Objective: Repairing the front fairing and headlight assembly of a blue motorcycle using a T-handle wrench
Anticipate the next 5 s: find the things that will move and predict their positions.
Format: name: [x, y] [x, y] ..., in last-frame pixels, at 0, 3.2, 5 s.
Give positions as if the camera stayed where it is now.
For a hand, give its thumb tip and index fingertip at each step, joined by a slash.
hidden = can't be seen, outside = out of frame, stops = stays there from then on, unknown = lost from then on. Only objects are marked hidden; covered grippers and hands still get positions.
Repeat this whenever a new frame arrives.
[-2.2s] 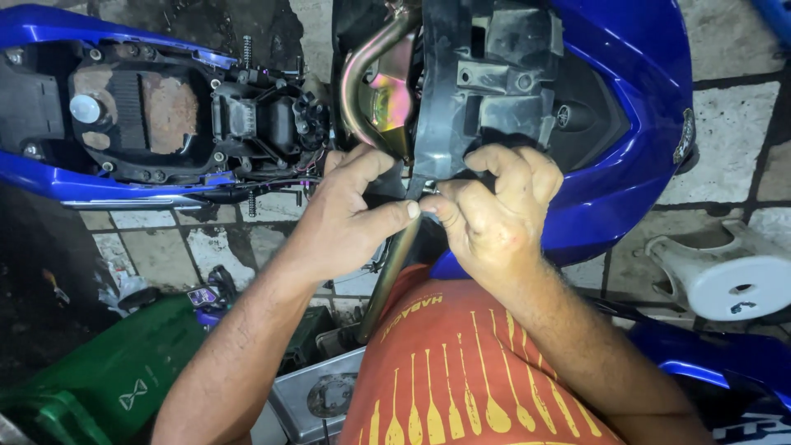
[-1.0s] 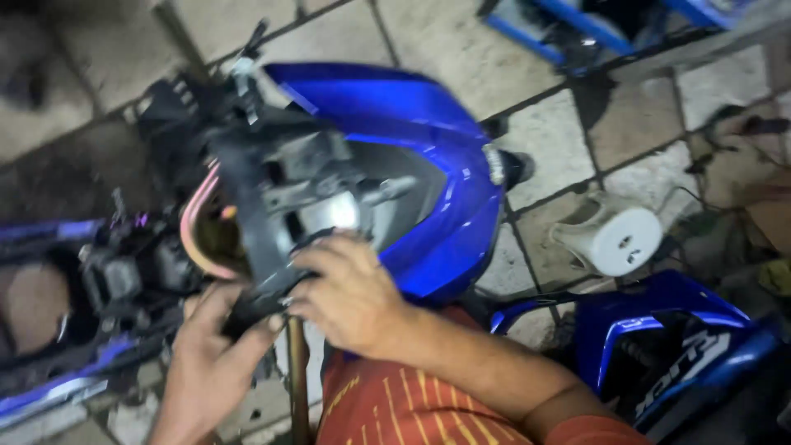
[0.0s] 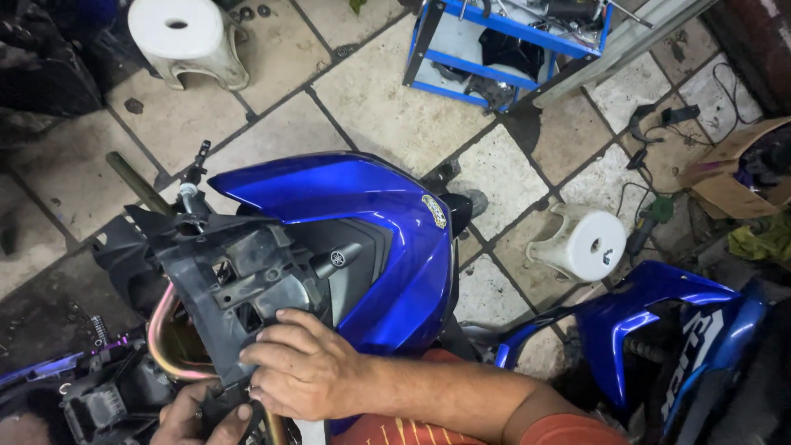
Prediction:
black plastic handlebar cover: [229, 287] hidden [252, 279]
right hand: [248, 389]/[262, 376] [598, 4]/outside unknown

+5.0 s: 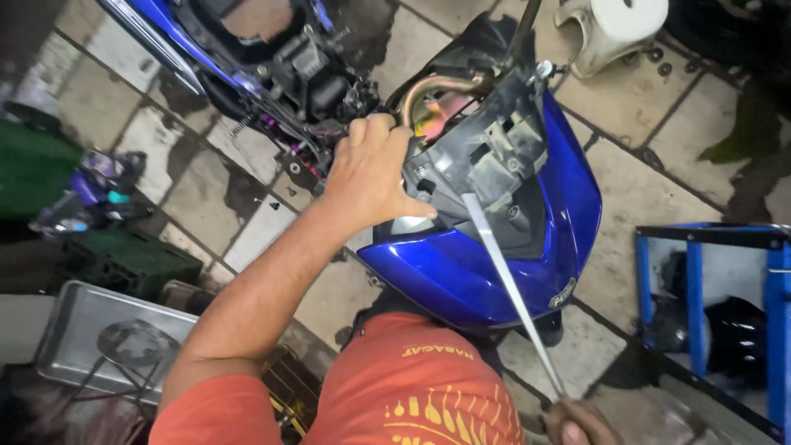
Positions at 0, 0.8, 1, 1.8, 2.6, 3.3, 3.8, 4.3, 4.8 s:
steel T-handle socket wrench: hidden [494, 280] [494, 281] [501, 286] [491, 257] [475, 253] [499, 320] [495, 290] [495, 291]
left hand: [435, 221]/[407, 135] [429, 211]/[404, 148] [428, 211]/[410, 142] [429, 211]/[420, 128] [514, 313]/[505, 316] [499, 304]/[487, 307] [499, 301]/[488, 303] [422, 206]/[409, 134] [423, 210]/[399, 143]

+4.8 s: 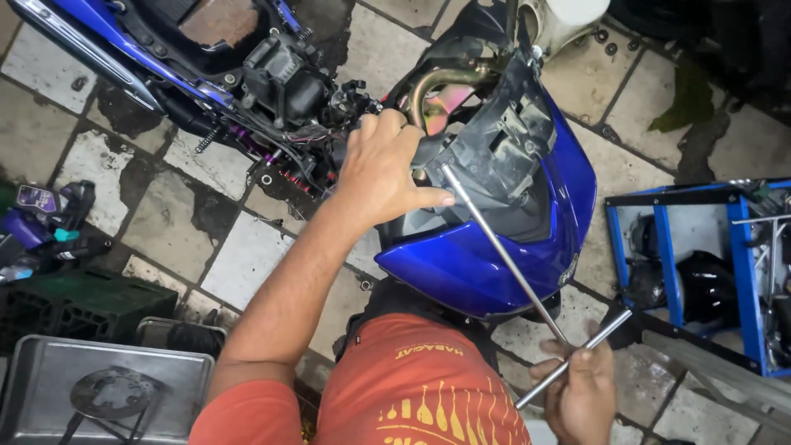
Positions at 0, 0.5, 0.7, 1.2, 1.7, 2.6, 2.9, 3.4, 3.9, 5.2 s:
steel T-handle socket wrench: [517, 276] [514, 273] [514, 269] [517, 283] [624, 303] [742, 376] [696, 285] [587, 167] [571, 160] [706, 226]
black plastic handlebar cover: [501, 142] [500, 139] [499, 137] [502, 129] [531, 153] [531, 153] [531, 153] [511, 127] [490, 140] [447, 133]
small metal bolt: hidden hidden hidden hidden hidden hidden hidden [482, 122] [464, 116] hidden
left hand: [452, 204]/[417, 139] [453, 202]/[424, 134] [451, 199]/[420, 138] [450, 200]/[421, 145] [582, 254]/[581, 231] [591, 344]/[588, 329] [598, 262]/[594, 245] [557, 68]/[479, 8] [509, 74]/[457, 48] [472, 98]/[452, 65]
right hand: [580, 348]/[580, 323] [544, 352]/[573, 328] [555, 350]/[567, 351] [562, 355]/[574, 352] [713, 372]/[697, 378] outside [771, 297]/[749, 309] [681, 187]/[658, 200] [666, 179]/[646, 191] [765, 256]/[751, 262]

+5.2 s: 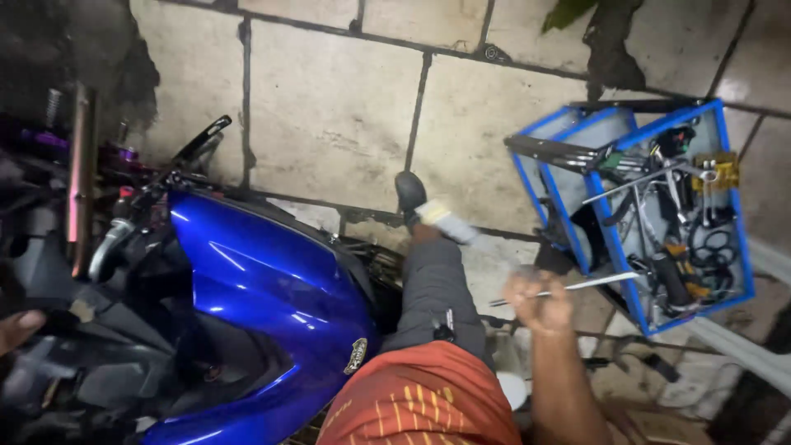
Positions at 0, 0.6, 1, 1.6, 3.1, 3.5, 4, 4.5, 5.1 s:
steel T-handle socket wrench: [498, 252] [397, 289] [400, 301] [380, 306] [106, 272] [79, 291] [98, 284] [143, 256] [131, 249]
black plastic handlebar cover: [74, 340] [105, 343] [108, 349] [103, 359] [75, 363] [72, 358] [84, 359] [68, 360] [68, 349]
small metal bolt: hidden [302, 280] [303, 316] [275, 334] hidden hidden hidden hidden hidden
left hand: [59, 311]/[34, 261] [100, 315]/outside [94, 311]/outside [97, 325]/[5, 290] [15, 308]/outside [27, 287]/[8, 223] [18, 324]/[40, 257] [6, 300]/[8, 272] [2, 293]/outside
right hand: [552, 285]/[542, 291] [471, 296]/[455, 309] [460, 283]/[449, 298] [443, 285]/[435, 305] [254, 312]/[242, 340] [225, 326]/[210, 356] [236, 328]/[220, 355] [230, 314]/[214, 342] [210, 310]/[192, 331]

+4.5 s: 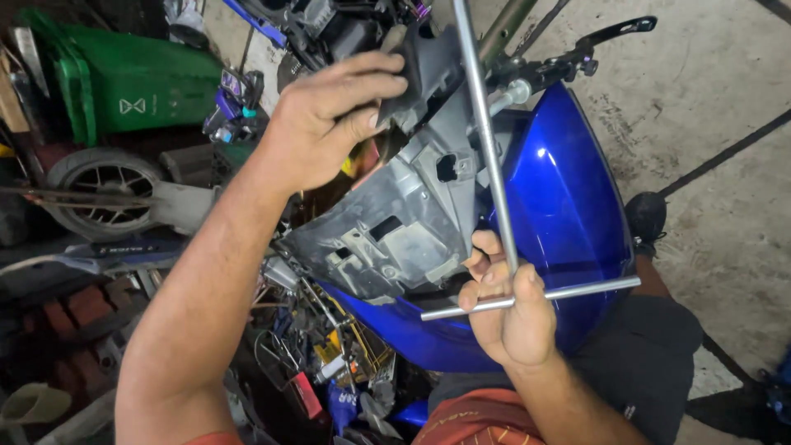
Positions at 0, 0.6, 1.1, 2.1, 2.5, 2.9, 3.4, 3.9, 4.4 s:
steel T-handle socket wrench: [487, 146] [485, 132] [477, 129] [489, 138] [495, 126] [494, 120] [489, 130] [482, 129] [551, 153]
black plastic handlebar cover: [386, 213] [390, 201] [391, 200] [392, 196] [391, 196] [395, 195] stops
left hand: [384, 118]/[399, 88] [376, 106]/[407, 73] [363, 108]/[397, 88] [365, 146]/[396, 98] [381, 95]/[374, 64] [397, 145]/[397, 81] [397, 142]/[400, 88] [400, 148]/[406, 90] [401, 141]/[413, 96]
right hand: [526, 271]/[487, 284] [511, 252]/[479, 259] [507, 253]/[478, 257] [507, 252]/[471, 266] [511, 254]/[478, 262] [510, 244]/[475, 264] [505, 247]/[469, 261] [504, 231]/[466, 251] [609, 286]/[563, 280]

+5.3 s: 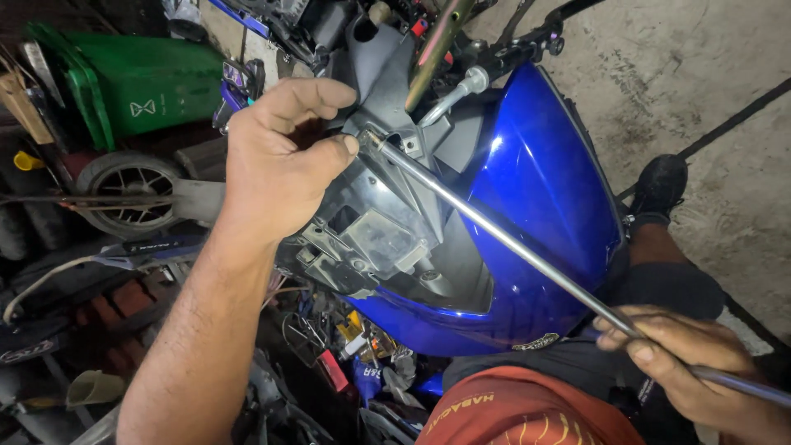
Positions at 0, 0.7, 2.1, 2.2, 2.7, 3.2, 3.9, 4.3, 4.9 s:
steel T-handle socket wrench: [525, 253] [550, 233] [570, 216] [576, 212] [582, 215] [556, 215] [568, 216] [581, 201] [574, 217]
black plastic handlebar cover: [356, 204] [356, 199] [334, 208] [331, 211] [344, 209] [344, 205] [346, 203] stops
small metal bolt: [373, 138] [374, 125] [398, 101] [406, 95] [419, 101] [397, 110] [385, 111] [396, 104] [380, 112]
left hand: [349, 143]/[348, 98] [354, 134]/[354, 88] [318, 139]/[309, 57] [327, 144]/[316, 58] [373, 145]/[353, 68] [358, 134]/[345, 73] [360, 131]/[344, 75] [362, 129]/[347, 75] [362, 125]/[348, 73]
right hand: [634, 344]/[602, 339] [727, 324]/[723, 266] [738, 335]/[668, 365] [742, 329]/[669, 351] [733, 345]/[690, 328] [709, 344]/[716, 304] [771, 307]/[781, 268] [755, 312]/[707, 316] [782, 391]/[710, 323]

